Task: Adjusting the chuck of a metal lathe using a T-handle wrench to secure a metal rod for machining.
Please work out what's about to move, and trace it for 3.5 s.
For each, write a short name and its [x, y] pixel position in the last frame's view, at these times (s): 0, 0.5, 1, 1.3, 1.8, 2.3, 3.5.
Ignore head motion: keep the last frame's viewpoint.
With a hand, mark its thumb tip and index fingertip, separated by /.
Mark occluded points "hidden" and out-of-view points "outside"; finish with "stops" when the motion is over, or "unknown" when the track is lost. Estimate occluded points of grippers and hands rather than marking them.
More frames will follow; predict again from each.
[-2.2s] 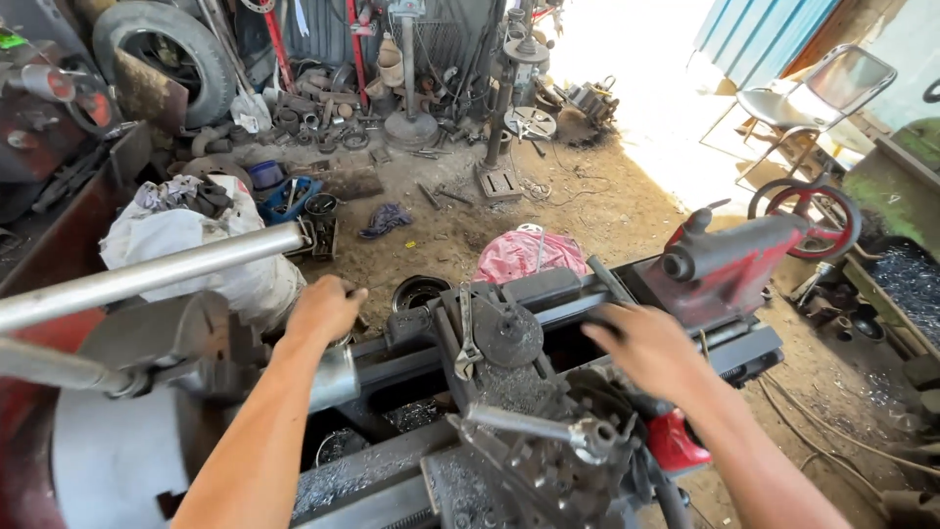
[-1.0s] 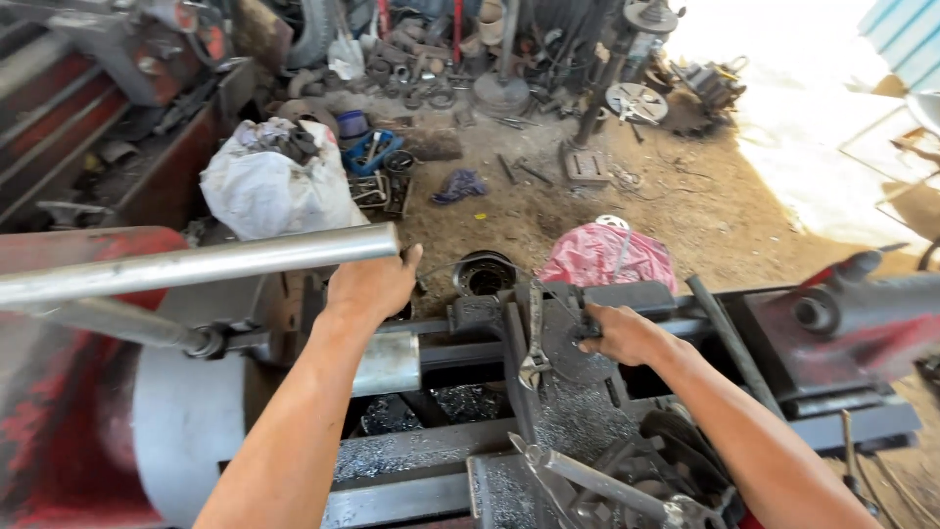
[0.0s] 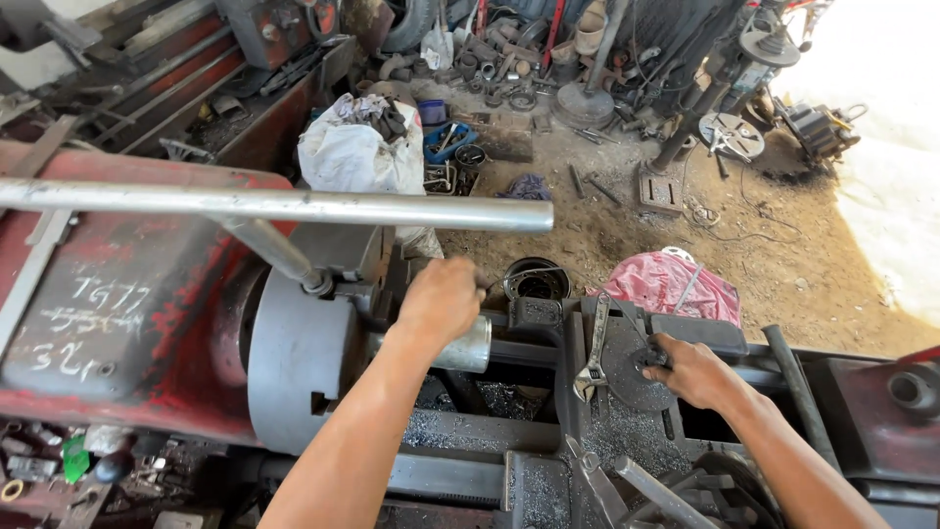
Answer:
adjustable wrench: [595, 350] [595, 350] [595, 350] [595, 350] [595, 350] [595, 350] outside
round-based gauge with wire pointer: [643, 367] [641, 369] [641, 370] [637, 369] [637, 371] [640, 369] [653, 386]
left hand: [480, 294]/[475, 285] [458, 295]/[484, 289] [452, 300]/[472, 288] [454, 290]/[467, 295] [450, 295]/[469, 289] [521, 324]/[521, 321] outside
right hand: [645, 381]/[648, 353] [641, 374]/[655, 334] [644, 373]/[660, 333] [643, 372]/[659, 332] [641, 375]/[655, 337] [645, 376]/[654, 347] outside

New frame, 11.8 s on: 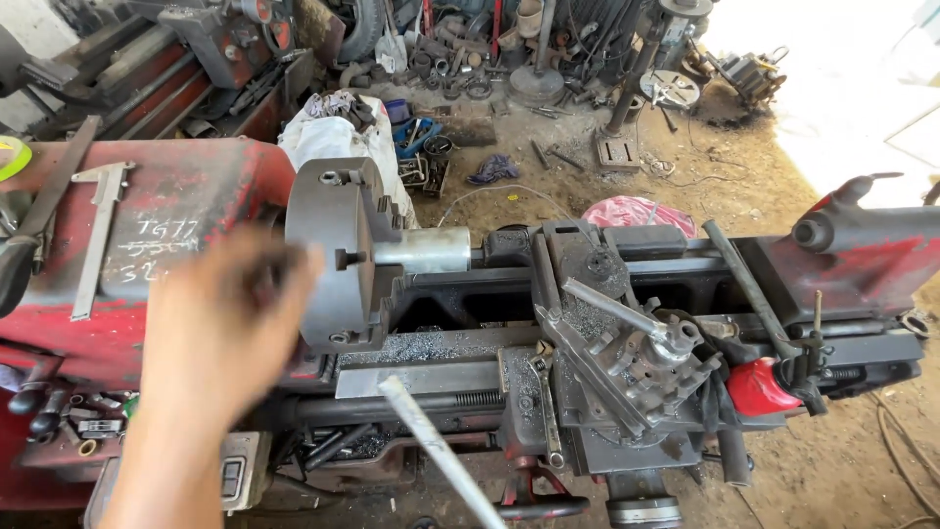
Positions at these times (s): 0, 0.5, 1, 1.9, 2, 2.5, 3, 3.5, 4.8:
T-handle chuck wrench: hidden hidden [568, 480] [607, 456] [619, 415] [481, 197] [327, 100] [282, 99] [261, 112]
round gray lathe chuck: [341, 254] [349, 259] [338, 257] [331, 249] [330, 239] [327, 243] [320, 231] [309, 261] [309, 261]
shiny metal rod workpiece: [426, 251] [426, 254] [421, 251] [408, 261] [408, 250] [402, 256] [381, 251] stops
left hand: [312, 259]/[299, 272] [369, 218]/[331, 189] [379, 385]/[335, 354] [357, 262]/[307, 217] [358, 280]/[310, 242] [361, 253]/[280, 216] [347, 273]/[287, 239] [185, 117]/[152, 78] [215, 223]/[173, 251]

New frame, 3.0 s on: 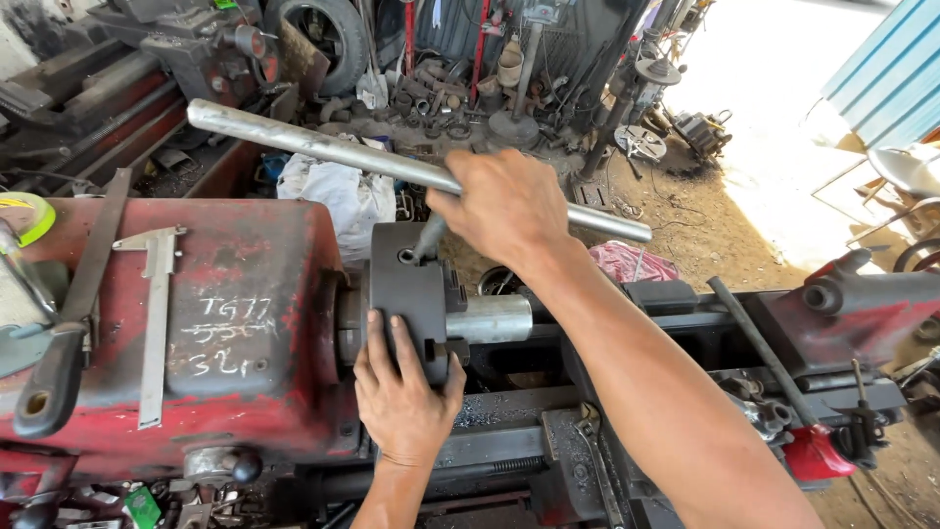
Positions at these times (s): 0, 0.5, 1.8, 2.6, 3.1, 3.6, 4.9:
T-handle chuck wrench: [448, 181] [418, 183] [395, 195] outside [500, 199] [421, 173] [393, 204]
round gray lathe chuck: [414, 306] [404, 338] [404, 338] [404, 338] [406, 309] [412, 306] [402, 333]
left hand: [451, 352]/[394, 319] [353, 211]/[323, 170] [353, 314]/[298, 344] [313, 227]/[309, 199] [453, 332]/[392, 276] [454, 365]/[400, 324] [372, 58]/[329, 115]
right hand: [435, 197]/[460, 196] [411, 187]/[410, 186] [391, 226]/[384, 200] outside [475, 219]/[494, 219] [413, 194]/[415, 191] [459, 333]/[481, 337]

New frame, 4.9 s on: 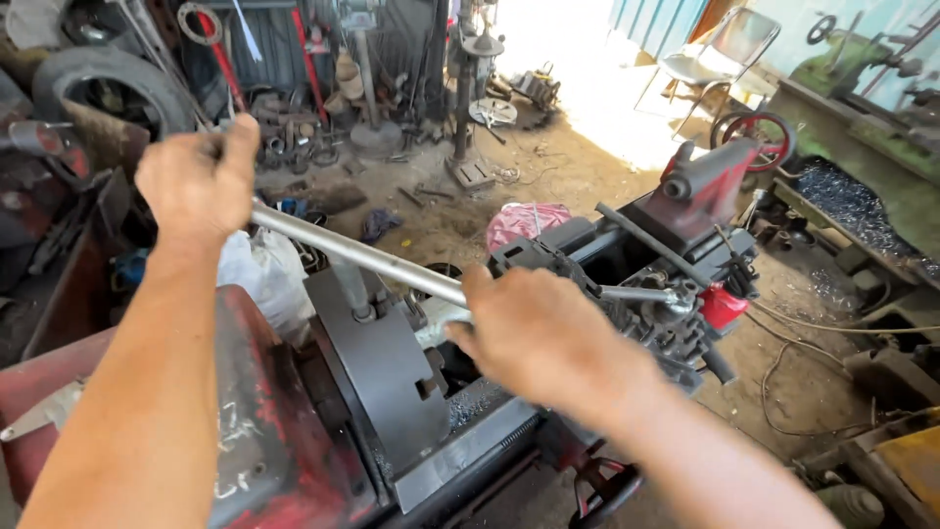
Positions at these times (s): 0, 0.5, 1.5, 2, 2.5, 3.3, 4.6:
T-handle chuck wrench: [335, 245] [350, 263] [574, 346] [671, 382] [447, 201] [355, 259] hidden
round gray lathe chuck: [379, 367] [379, 367] [379, 367] [390, 345] [384, 340] [383, 361] [383, 361]
left hand: [244, 115]/[220, 186] [297, 113]/[256, 171] [225, 176]/[219, 200] [413, 293]/[352, 274] [442, 349]/[392, 323] [254, 221]/[223, 281] [268, 251]/[243, 245]
right hand: [456, 330]/[472, 325] [443, 385]/[469, 357] unknown

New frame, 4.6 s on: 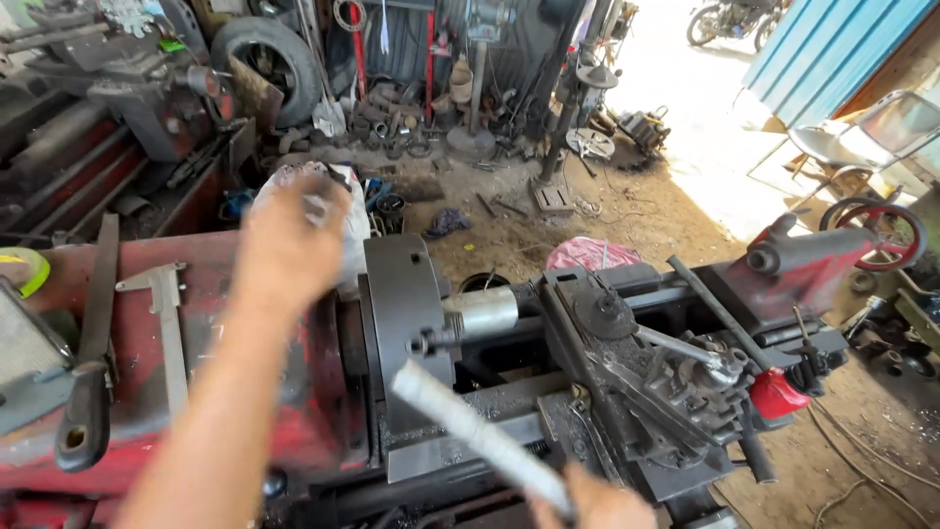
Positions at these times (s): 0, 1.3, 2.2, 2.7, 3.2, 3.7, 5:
T-handle chuck wrench: hidden [395, 192] [488, 474] [526, 366] [569, 240] [445, 206] [398, 205]
left hand: [344, 191]/[327, 183] [232, 123]/[220, 170] unknown

